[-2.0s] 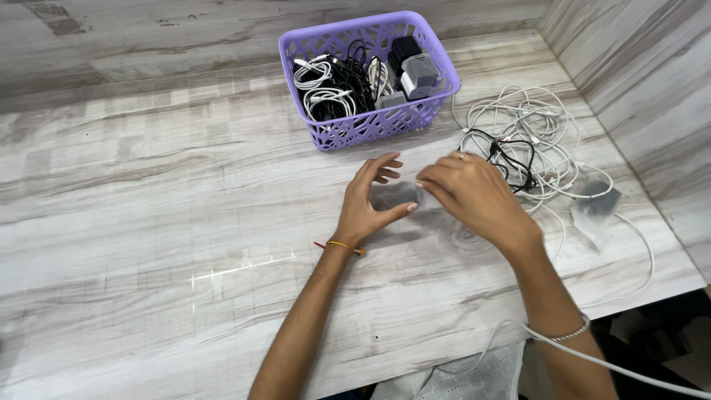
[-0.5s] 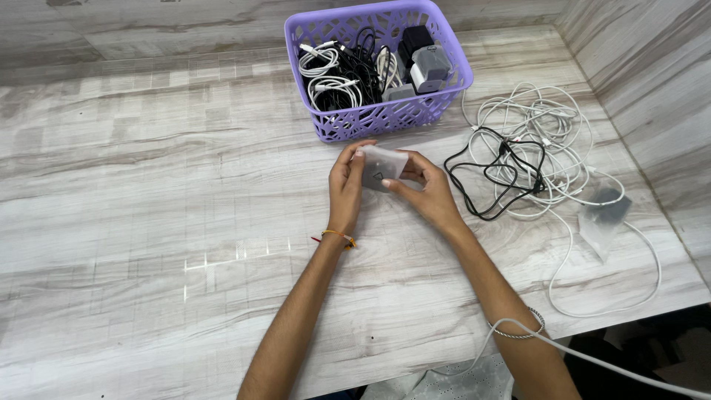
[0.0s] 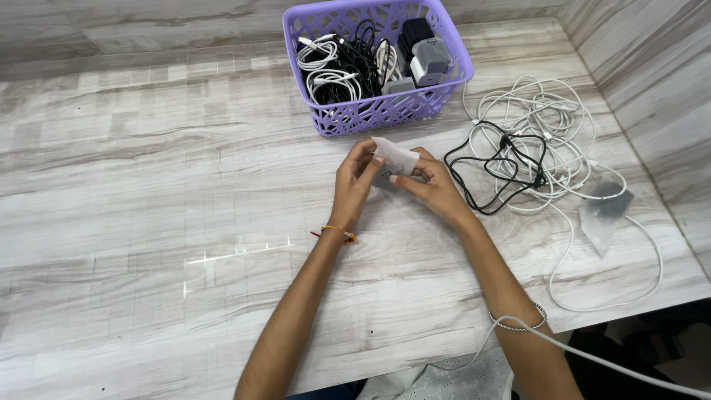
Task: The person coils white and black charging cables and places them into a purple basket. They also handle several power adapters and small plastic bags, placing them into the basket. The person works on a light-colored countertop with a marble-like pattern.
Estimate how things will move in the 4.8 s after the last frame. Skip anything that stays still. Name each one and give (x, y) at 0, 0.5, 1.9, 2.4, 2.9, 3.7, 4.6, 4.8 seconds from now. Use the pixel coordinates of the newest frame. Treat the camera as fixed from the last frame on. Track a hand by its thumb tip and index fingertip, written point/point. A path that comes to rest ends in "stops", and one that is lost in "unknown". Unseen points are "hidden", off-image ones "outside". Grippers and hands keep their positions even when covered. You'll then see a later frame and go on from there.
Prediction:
dark power adapter in frosted bag: (392, 164) (401, 164) (402, 142) (392, 149) (422, 130) (404, 63) (392, 80) (404, 81)
left hand: (381, 158)/(383, 140) (402, 178)/(394, 140) (386, 155)/(378, 131) (384, 153)/(383, 137) (375, 149)/(377, 131) (363, 142)/(374, 133) stops
right hand: (393, 181)/(389, 171) (407, 176)/(396, 148) (415, 154)/(411, 139) (401, 163)/(401, 149) (437, 141)/(433, 131) (410, 69)/(412, 48) (399, 76)/(402, 81) (401, 90)/(403, 90)

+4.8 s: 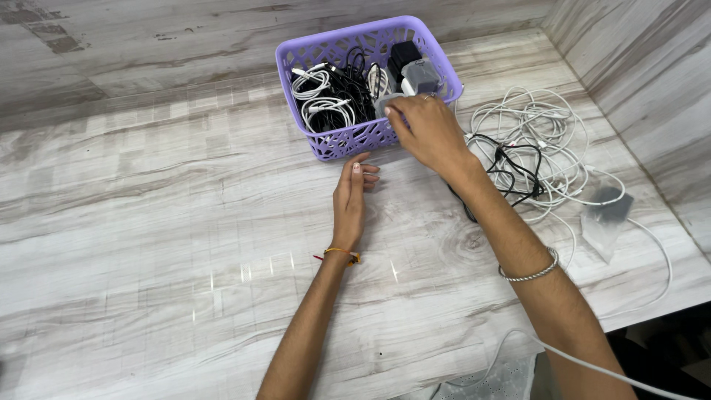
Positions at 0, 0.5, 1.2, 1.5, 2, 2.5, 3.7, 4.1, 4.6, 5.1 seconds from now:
dark power adapter in frosted bag: (607, 213) (607, 213) (624, 189) (646, 168) (421, 187) (398, 191) (387, 198) (396, 176) (396, 168) (396, 163)
left hand: (355, 164)/(370, 154) (359, 164)/(374, 155) (357, 164)/(373, 154) (357, 165)/(373, 155) (388, 179)/(393, 162) (395, 187)/(396, 186) (364, 173)/(380, 165) (389, 181)/(384, 166) (385, 178)/(384, 171) (396, 183)/(390, 187)
right hand: (391, 113)/(393, 112) (551, 137)/(604, 98) (625, 202)/(653, 182) (664, 174)/(692, 163) (454, 165)/(454, 155) (411, 162)/(416, 135) (386, 220)/(386, 189) (397, 191)/(393, 180) (398, 189)/(399, 166) (405, 179)/(400, 167)

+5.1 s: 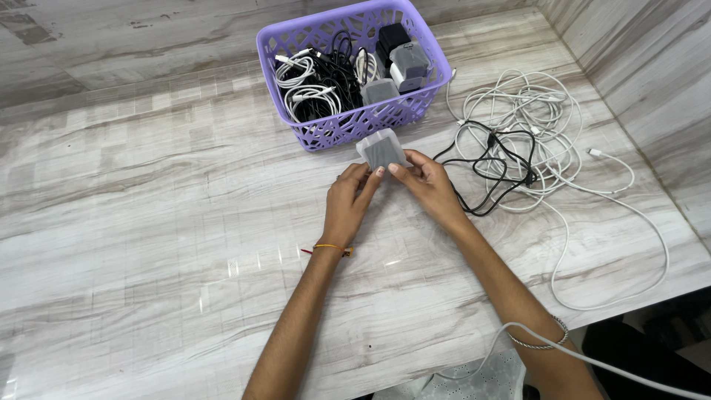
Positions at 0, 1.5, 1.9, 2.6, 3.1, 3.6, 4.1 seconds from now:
dark power adapter in frosted bag: (381, 151) (412, 19) (400, 16) (390, 25) (380, 21) (395, 24) (395, 24)
left hand: (382, 172)/(377, 176) (350, 156)/(371, 159) (347, 155)/(371, 159) stops
right hand: (392, 167)/(388, 155) (424, 14)/(427, 13) (412, 3)/(414, 13) (404, 4)/(420, 2) (397, 34)/(393, 31) (364, 101)/(360, 86) (438, 104)/(443, 83)

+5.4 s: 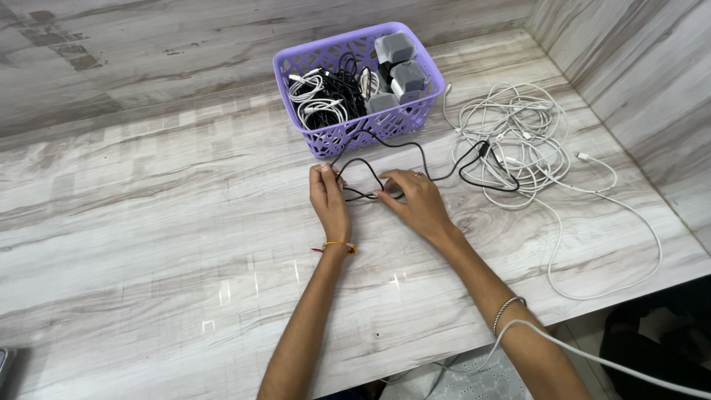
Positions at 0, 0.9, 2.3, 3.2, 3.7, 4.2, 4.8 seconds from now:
black charging cable: (380, 169) (304, 195) (400, 197) (384, 212) (337, 199) (338, 199) (359, 216)
tangle of white cables: (515, 136) (514, 138) (481, 148) (467, 153) (501, 140) (505, 145) (505, 145)
left hand: (323, 167)/(335, 176) (213, 191)/(209, 192) (408, 204)/(408, 172) (377, 181)/(370, 175) (312, 166)/(314, 160) (295, 166)/(298, 155) (321, 173)/(312, 187)
right hand: (378, 197)/(383, 179) (464, 173)/(467, 158) (420, 183)/(433, 156) (406, 195)/(415, 183) (482, 152)/(495, 154) (427, 202)/(463, 136) (461, 172)/(488, 129)

